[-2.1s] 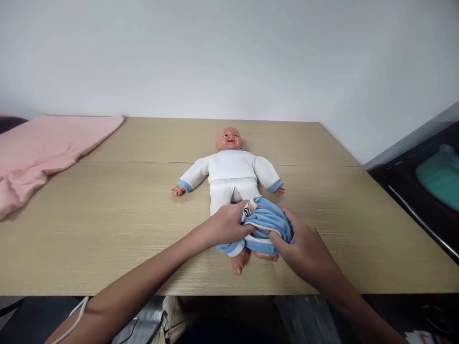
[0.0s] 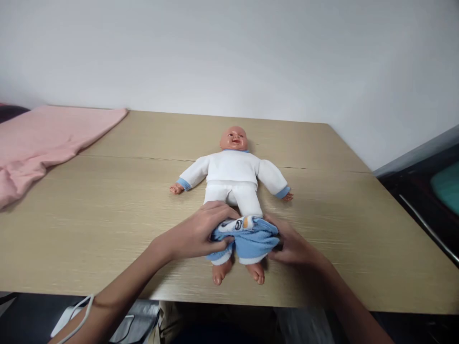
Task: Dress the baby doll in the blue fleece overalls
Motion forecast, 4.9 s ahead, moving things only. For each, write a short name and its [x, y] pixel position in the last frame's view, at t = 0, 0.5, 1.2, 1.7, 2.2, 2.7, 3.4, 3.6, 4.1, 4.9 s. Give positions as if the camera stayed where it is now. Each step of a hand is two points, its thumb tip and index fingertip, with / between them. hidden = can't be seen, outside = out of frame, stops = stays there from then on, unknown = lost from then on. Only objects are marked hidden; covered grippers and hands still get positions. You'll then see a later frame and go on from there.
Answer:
blue fleece overalls: [247, 237] [237, 236] [234, 224] [233, 203] [233, 203] [232, 205] [230, 200] [229, 200] [230, 199] [233, 197]
left hand: [234, 243]/[240, 228] [207, 241]/[207, 226] [207, 212]/[206, 211] [214, 176]/[210, 181] [214, 171]/[212, 177] [209, 181]/[214, 179] [219, 168]/[217, 169] [215, 167]/[212, 168] [208, 167]/[213, 170] [205, 161]/[206, 166]
right hand: [264, 249]/[259, 234] [259, 227]/[260, 223] [258, 199]/[258, 201] [251, 174]/[255, 179] [254, 174]/[256, 181] [261, 178]/[253, 173] [248, 169]/[248, 168] [249, 168]/[252, 172] [260, 171]/[256, 175] [260, 163]/[261, 164]

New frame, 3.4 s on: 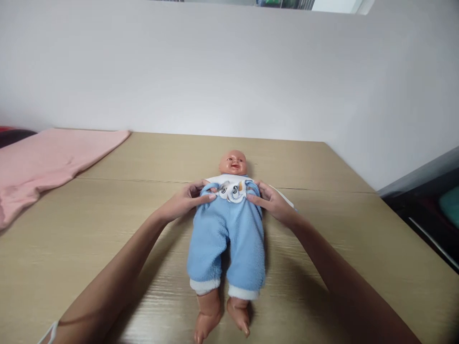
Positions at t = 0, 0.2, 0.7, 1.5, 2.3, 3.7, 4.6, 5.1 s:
left hand: [216, 195]/[214, 194] [212, 192]/[209, 192] [205, 192]/[211, 194] [202, 186]/[203, 189] [199, 192]/[199, 193] [199, 174]/[197, 180] [213, 173]/[211, 175] [216, 174]/[213, 176]
right hand: [246, 196]/[246, 193] [248, 193]/[250, 195] [259, 195]/[255, 198] [259, 187]/[260, 187] [192, 188]/[189, 186] [211, 173]/[218, 172] [224, 171]/[230, 173] [229, 171]/[237, 174]

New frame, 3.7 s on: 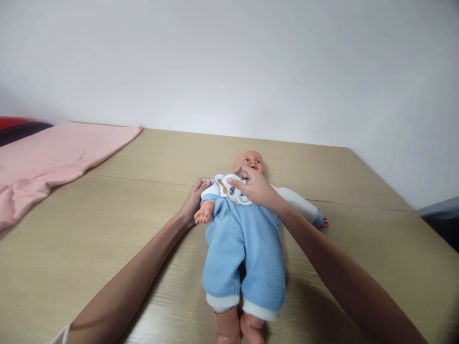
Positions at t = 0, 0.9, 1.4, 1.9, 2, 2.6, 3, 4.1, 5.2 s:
blue fleece overalls: [245, 240] [248, 238] [248, 237] [250, 237] [250, 238] [254, 237] [251, 238] [251, 243] [243, 244]
left hand: [213, 178]/[210, 183] [228, 177]/[225, 179] [232, 179]/[228, 180] unknown
right hand: [227, 178]/[234, 177] [242, 177]/[247, 178] [247, 176]/[255, 180] [246, 179]/[254, 181] [245, 179]/[253, 182] [255, 178]/[262, 181] [276, 195]/[274, 199] [289, 202]/[290, 191] [284, 191]/[281, 196]

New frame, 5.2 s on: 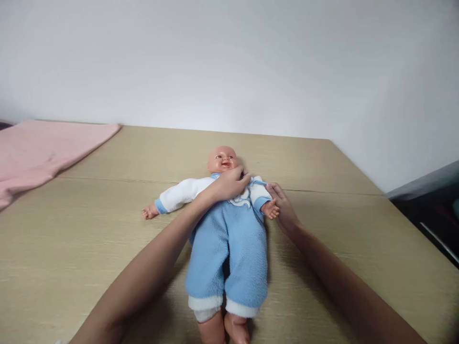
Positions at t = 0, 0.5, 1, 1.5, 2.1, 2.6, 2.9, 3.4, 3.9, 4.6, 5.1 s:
left hand: [252, 174]/[245, 181] [245, 173]/[248, 171] [241, 176]/[248, 175] [239, 179]/[247, 179] [246, 174]/[252, 173] [245, 175]/[248, 173] [238, 179]/[239, 174] [197, 205]/[199, 208] [194, 204]/[196, 202] [196, 335]/[203, 288] [171, 337]/[180, 291]

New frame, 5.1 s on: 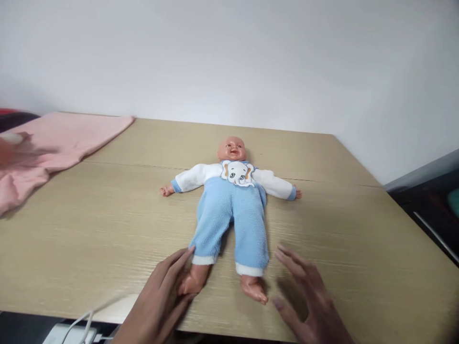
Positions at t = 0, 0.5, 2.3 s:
blue fleece overalls: [232, 207] [232, 207] [215, 210]
baby doll in white outfit: [232, 196] [235, 197] [216, 189]
left hand: [185, 287]/[192, 252] [236, 241]/[234, 211] [205, 138]/[213, 143]
right hand: [280, 286]/[278, 254] [282, 197]/[286, 178] [229, 142]/[235, 154]

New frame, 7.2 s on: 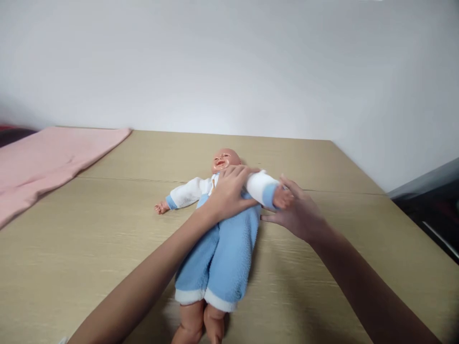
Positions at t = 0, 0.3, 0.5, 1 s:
left hand: [262, 197]/[260, 173] [224, 187]/[219, 171] [193, 180]/[188, 178] [213, 192]/[209, 189]
right hand: [277, 175]/[261, 184] [273, 197]/[271, 203] [272, 201]/[267, 192] [249, 203]/[255, 191]

